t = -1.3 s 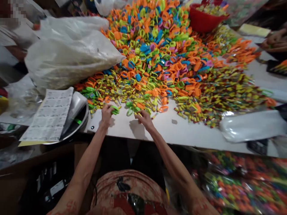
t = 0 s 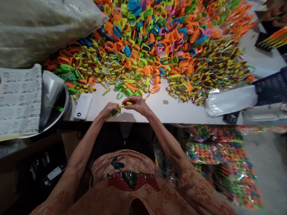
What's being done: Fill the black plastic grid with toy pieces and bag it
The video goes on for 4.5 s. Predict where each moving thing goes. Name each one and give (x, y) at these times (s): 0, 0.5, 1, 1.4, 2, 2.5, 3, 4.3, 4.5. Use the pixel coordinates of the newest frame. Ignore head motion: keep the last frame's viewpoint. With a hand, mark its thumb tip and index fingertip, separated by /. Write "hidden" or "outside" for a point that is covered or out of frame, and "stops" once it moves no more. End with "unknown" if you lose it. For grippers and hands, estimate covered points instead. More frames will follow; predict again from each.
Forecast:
green plastic toy casing: (115, 112) (116, 114) (117, 105) (136, 96) (136, 96) (136, 96) (136, 96) hidden hidden
orange plastic toy casing: (92, 81) (92, 81) (92, 81) (93, 83) (95, 85) (107, 98) (113, 103) (117, 110) (118, 109)
small yellow toy insert: (106, 91) (106, 91) (106, 91) (106, 91) (111, 93) (117, 95) (121, 105) (121, 104) (122, 102)
left hand: (118, 110)/(120, 112) (123, 109)/(120, 115) (123, 104)/(120, 106) (93, 82)/(91, 82) (94, 83)/(93, 85) (105, 95)/(104, 95) (114, 101)/(111, 101) (123, 106)/(118, 111) (124, 104)/(120, 109)
right hand: (123, 108)/(123, 104) (124, 111)/(124, 108) (125, 104)/(123, 102) (114, 93)/(111, 92) (110, 93)/(108, 91) (113, 91)/(113, 90) (117, 97)/(122, 96) (119, 99)/(125, 100) (123, 97)/(127, 99)

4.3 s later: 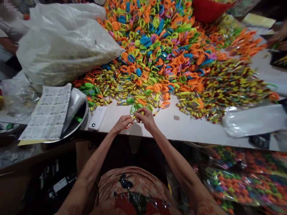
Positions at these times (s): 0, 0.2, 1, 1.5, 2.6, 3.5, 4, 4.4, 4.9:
yellow plastic toy casing: hidden hidden hidden (120, 104) (130, 118) (130, 119) (132, 120) (132, 122) (138, 104)
small yellow toy insert: hidden hidden hidden (139, 112) (135, 116) (135, 116) (136, 119) (136, 120) hidden
right hand: (132, 112)/(137, 114) (135, 111)/(139, 112) (135, 106)/(131, 101) (137, 113)/(136, 111) (134, 116)/(134, 115) (133, 117)/(135, 117) (135, 117)/(136, 117) (135, 119)/(136, 119) (142, 107)/(143, 106)

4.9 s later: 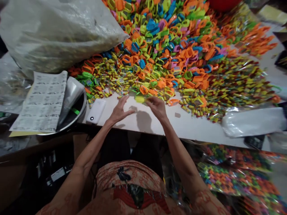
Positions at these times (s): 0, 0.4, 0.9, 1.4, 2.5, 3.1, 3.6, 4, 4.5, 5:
green plastic toy casing: hidden hidden (101, 87) (127, 107) (131, 119) (131, 113) hidden hidden hidden hidden
small yellow toy insert: hidden hidden (129, 105) (133, 109) (134, 115) (134, 112) hidden hidden hidden hidden
green plastic toy casing: hidden hidden hidden hidden hidden hidden hidden (107, 91) (120, 105) (124, 109)
small yellow toy insert: hidden hidden hidden hidden hidden hidden hidden (122, 97) (126, 103) (128, 108)
left hand: (132, 111)/(130, 100) (96, 83)/(90, 76) (104, 90)/(101, 84) (124, 108)/(126, 103) (133, 118)/(133, 117) (139, 114)/(134, 116) (102, 90)/(103, 89) (109, 93)/(106, 93) (125, 106)/(122, 106) (126, 110)/(126, 107)
right hand: (145, 103)/(145, 101) (125, 101)/(122, 100) (131, 107)/(130, 107) (131, 109)/(131, 109) (133, 108)/(137, 107) (133, 107)/(138, 107) (125, 98)/(121, 97) (124, 99)/(122, 98) (127, 104)/(125, 104) (129, 108)/(127, 110)

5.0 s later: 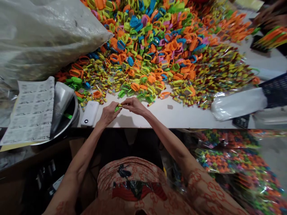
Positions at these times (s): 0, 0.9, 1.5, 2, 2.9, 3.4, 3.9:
orange plastic toy casing: (97, 94) (96, 93) (110, 108) (115, 106) (124, 114) (128, 104) (130, 96)
small yellow toy insert: hidden hidden (114, 103) (122, 106) (128, 109) hidden hidden
left hand: (119, 108)/(119, 106) (98, 96)/(97, 95) (112, 108)/(111, 109) (118, 103)/(115, 104) (131, 112)/(126, 113) (117, 104)/(117, 99) unknown
right hand: (121, 106)/(120, 108) (104, 100)/(103, 99) (113, 107)/(115, 104) (123, 108)/(125, 107) (128, 107)/(129, 107) (131, 97)/(134, 95) (99, 102)/(96, 102)

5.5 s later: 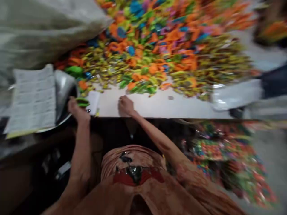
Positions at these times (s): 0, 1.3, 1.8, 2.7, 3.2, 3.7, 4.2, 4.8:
green plastic toy casing: hidden (106, 109) (106, 111) (105, 111) (106, 108) (110, 111) (111, 105) (113, 105)
small yellow toy insert: hidden (110, 99) (111, 102) (111, 103) (111, 101) (116, 104) (115, 98) (117, 99)

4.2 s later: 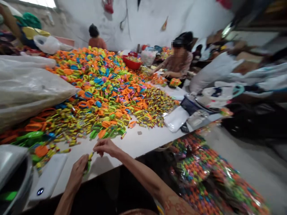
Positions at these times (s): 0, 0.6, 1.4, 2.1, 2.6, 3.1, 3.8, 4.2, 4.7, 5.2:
green plastic toy casing: (87, 165) (90, 166) (93, 163) (94, 167) (97, 156) hidden hidden hidden hidden hidden
small yellow toy insert: (91, 156) (94, 156) (99, 157) (99, 161) (101, 153) hidden hidden hidden hidden hidden
orange plastic toy casing: (41, 151) (41, 151) (41, 151) (41, 151) (41, 151) (58, 152) (82, 153) (84, 157) (84, 162) (86, 162)
small yellow toy insert: hidden hidden hidden hidden hidden hidden (88, 148) (93, 156) (90, 154) (91, 159)
left hand: (90, 154)/(90, 163) (93, 156)/(90, 165) (102, 162)/(98, 163) (101, 163)/(98, 165) (102, 155)/(100, 154) (56, 149)/(50, 143) (89, 152)/(83, 142) (85, 154)/(85, 151) (87, 159)/(89, 158) (88, 163)/(90, 162)
right hand: (91, 151)/(95, 151) (91, 152)/(96, 152) (99, 155)/(102, 154) (99, 157)/(102, 157) (103, 147)/(106, 147) (79, 147)/(76, 146) (85, 150)/(90, 147) (89, 157)/(94, 154) (91, 153)/(89, 155) (90, 158)/(91, 161)

